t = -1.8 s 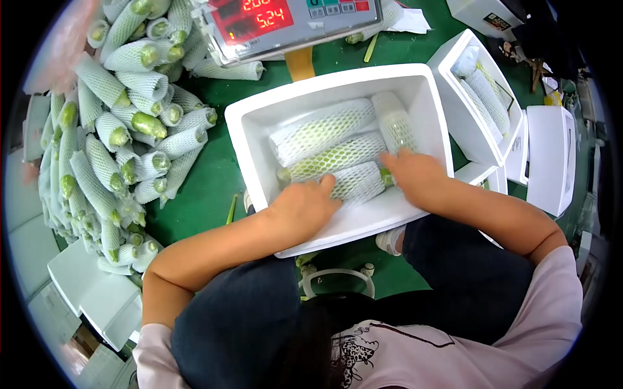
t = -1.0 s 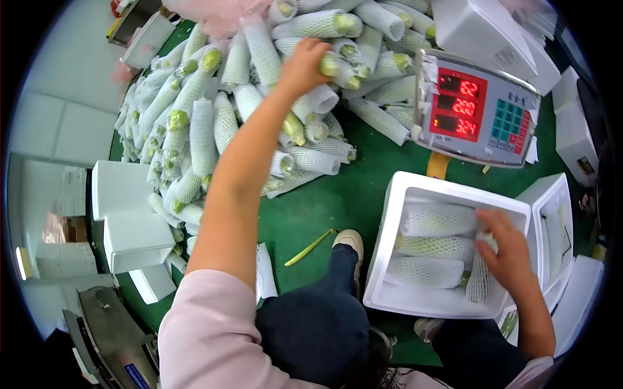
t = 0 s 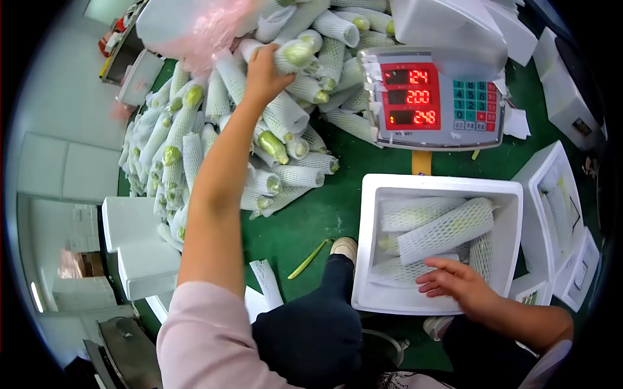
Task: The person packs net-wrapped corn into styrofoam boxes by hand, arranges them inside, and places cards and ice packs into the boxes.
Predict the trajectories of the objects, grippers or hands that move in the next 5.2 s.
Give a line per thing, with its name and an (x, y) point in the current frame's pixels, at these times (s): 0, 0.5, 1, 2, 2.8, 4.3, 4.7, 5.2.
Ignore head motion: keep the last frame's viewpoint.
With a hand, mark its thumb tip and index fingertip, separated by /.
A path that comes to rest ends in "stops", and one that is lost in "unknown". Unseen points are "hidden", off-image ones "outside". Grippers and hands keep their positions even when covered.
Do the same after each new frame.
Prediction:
net-wrapped corn: (446, 230) (446, 230) (446, 230) (446, 230) (446, 230) (446, 230) (446, 230) (429, 216)
net-wrapped corn: (280, 55) (430, 286) (444, 255) hidden (441, 240) stops
net-wrapped corn: hidden hidden (333, 60) (422, 284) (472, 270) (445, 281) (432, 282) (432, 282)
left hand: (294, 73)/(279, 48) (378, 135)/(388, 155) (339, 70)/(339, 47) (407, 272)/(425, 270) (468, 296)/(492, 296) (463, 301)/(475, 296) (282, 253)/(280, 242) (287, 332)/(289, 332)
right hand: (444, 270)/(432, 262) (451, 292)/(435, 277) (459, 282)/(451, 259) (453, 300)/(438, 306) (555, 309)/(567, 293) (550, 306)/(558, 297) (512, 322)/(530, 312) (422, 236)/(407, 206)

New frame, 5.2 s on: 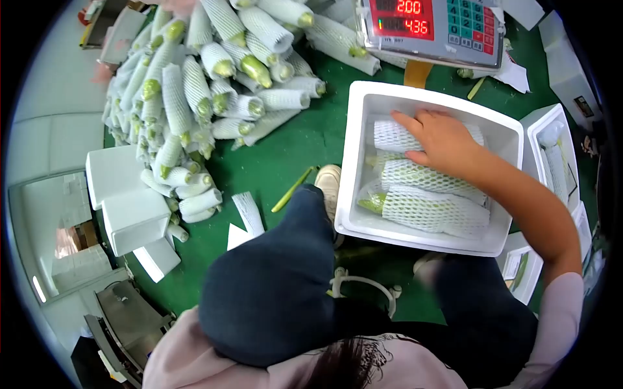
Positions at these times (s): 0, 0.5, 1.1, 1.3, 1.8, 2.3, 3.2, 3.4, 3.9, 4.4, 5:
net-wrapped corn: (423, 136) (457, 138) (441, 131) (443, 131) (442, 131) (454, 136) stops
net-wrapped corn: (433, 178) (433, 178) (433, 178) (433, 178) (433, 178) (433, 178) (433, 178) (433, 178) (433, 178) (433, 178) (460, 176)
net-wrapped corn: (268, 126) (268, 126) (272, 122) (271, 131) (290, 150) (334, 184) (377, 162) (381, 165) stops
left hand: (272, 272)/(274, 272) (290, 254)/(291, 258) (266, 139)/(241, 133) (275, 149)/(251, 141) (293, 154)/(288, 146) (312, 228)/(319, 168) (333, 177)/(341, 172) (308, 167)/(316, 162) (336, 163)/(350, 149) (440, 238)/(460, 237) (454, 198)/(448, 169)
right hand: (416, 155)/(399, 120) (448, 165)/(429, 146) (464, 147)/(443, 128) (460, 146)/(441, 128) (459, 148)/(440, 128) (331, 178)/(330, 145) (380, 217)/(368, 203) (422, 237)/(406, 210) (524, 258)/(528, 247) (511, 265)/(518, 253) (519, 248)/(526, 236)

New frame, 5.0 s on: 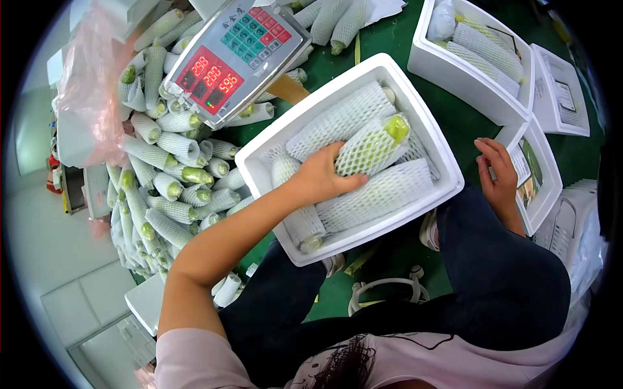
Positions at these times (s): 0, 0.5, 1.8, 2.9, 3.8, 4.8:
net-wrapped corn: (338, 121) (347, 120) (322, 129) hidden (339, 126) (345, 115)
net-wrapped corn: (375, 195) (370, 197) (419, 178) (257, 253) stops
net-wrapped corn: (227, 290) (227, 290) (227, 290) (227, 288) (383, 189) (374, 213)
left hand: (362, 177)/(349, 154) (332, 150)/(324, 114) (344, 157)/(318, 113) (217, 289)/(230, 293) (378, 206)/(394, 171) (345, 147)/(344, 103)
right hand: (483, 159)/(480, 142) (391, 193)/(389, 164) (423, 218)/(394, 173) (412, 147)/(396, 127) (510, 190)/(516, 178) (520, 181)/(518, 165)

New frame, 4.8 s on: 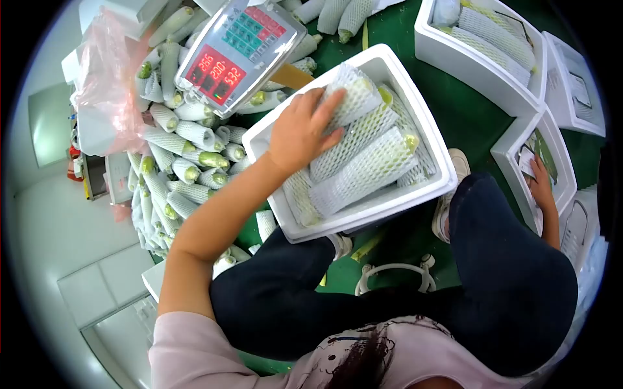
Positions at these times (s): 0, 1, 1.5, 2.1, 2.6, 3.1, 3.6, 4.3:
white styrofoam box: (349, 144) (349, 144) (349, 144) (349, 144) (349, 144) (349, 144) (344, 130) (545, 97)
net-wrapped corn: (341, 102) hidden hidden hidden (338, 85) (338, 85) (338, 85) hidden
green and white printed card: (533, 163) (352, 93) hidden hidden (323, 81) stops
white ice pack: hidden hidden hidden hidden hidden (325, 132) (299, 148) (299, 148)
left hand: (339, 133)/(335, 91) (355, 150)/(355, 128) (366, 228)/(381, 187) (271, 236)/(266, 224) (264, 274)/(274, 274) (284, 268)/(295, 265) (293, 248)/(302, 247) (301, 241)/(309, 240)
right hand: (533, 176)/(531, 160) (354, 144)/(343, 107) (333, 136)/(341, 118) (585, 253)/(592, 254) (585, 248)/(594, 244) (300, 127)/(319, 112) (382, 196)/(362, 182) (591, 209)/(596, 191)

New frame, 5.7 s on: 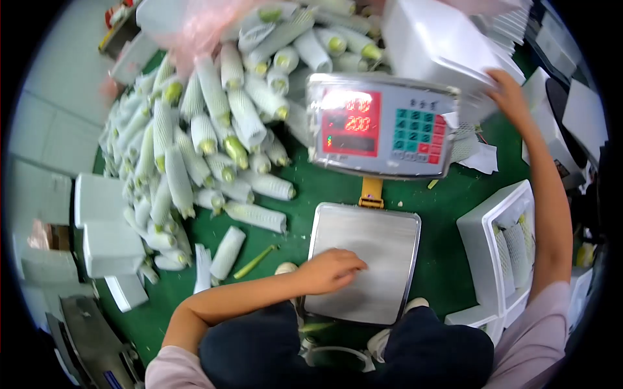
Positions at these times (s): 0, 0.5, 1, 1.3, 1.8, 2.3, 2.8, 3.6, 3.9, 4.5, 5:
white styrofoam box: (438, 49) (441, 196) (361, 267) (339, 240) stops
net-wrapped corn: (227, 253) (227, 253) (226, 248) (222, 256) (230, 263) (337, 249) (330, 271) (339, 261) stops
green ear of corn: hidden hidden hidden hidden (199, 243) (199, 243) (199, 243) (241, 289) (121, 254) (334, 387) outside
white foam net sleeve: (179, 181) (179, 181) (179, 181) (179, 181) (179, 181) (179, 181) (179, 180) (214, 265) (151, 308) (364, 385) outside
left hand: (351, 274)/(362, 267) (274, 288)/(275, 280) (231, 268)/(212, 252) (224, 259)/(224, 255) (235, 307)/(236, 281) (222, 262)/(226, 254) (181, 221)/(163, 216) (217, 275)/(208, 269) (157, 343)/(117, 319) outside outside
right hand: (492, 94)/(490, 74) (512, 313)/(509, 313) (454, 263)/(428, 262) (433, 179)/(429, 172) (323, 161)/(324, 147) (334, 284)/(312, 249) (325, 302)/(293, 276) (273, 309)/(241, 290) unknown

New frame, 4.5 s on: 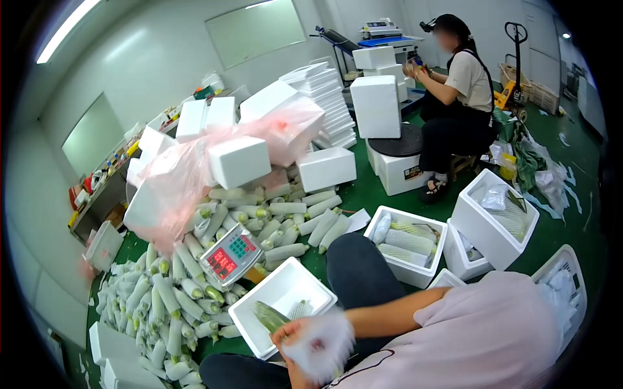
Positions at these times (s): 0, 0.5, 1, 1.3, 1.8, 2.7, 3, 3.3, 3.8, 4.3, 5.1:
green ear of corn: (274, 319) (302, 329) (315, 350) (322, 362) (314, 369) (335, 339) (302, 316) (279, 311) (275, 283) (280, 293) (297, 294)
white foam net sleeve: (319, 345) (339, 371) (344, 358) (321, 309) (246, 349) (332, 338) (299, 313) (279, 309) (275, 281) (279, 292) (297, 294)
net-wrapped corn: hidden hidden hidden hidden hidden (314, 231) (314, 231) (314, 231) (309, 227) (305, 211) (279, 302)
left hand: (308, 350)/(291, 337) (322, 352)/(305, 336) (317, 370)/(302, 351) (320, 373)/(297, 347) (258, 349)/(271, 333) (325, 377)/(323, 366) (291, 346)/(287, 339) (282, 342)/(260, 343) (277, 297)/(265, 289) (284, 302)/(273, 284) (305, 310)/(285, 299)
right hand: (286, 338)/(273, 338) (320, 373)/(305, 373) (286, 331)/(272, 325) (267, 318)/(255, 310) (257, 338)/(251, 330) (348, 359)/(338, 359) (301, 327)/(277, 341) (284, 317)/(265, 312) (307, 226)/(304, 227) (320, 216)/(309, 205) (331, 237)/(324, 235)

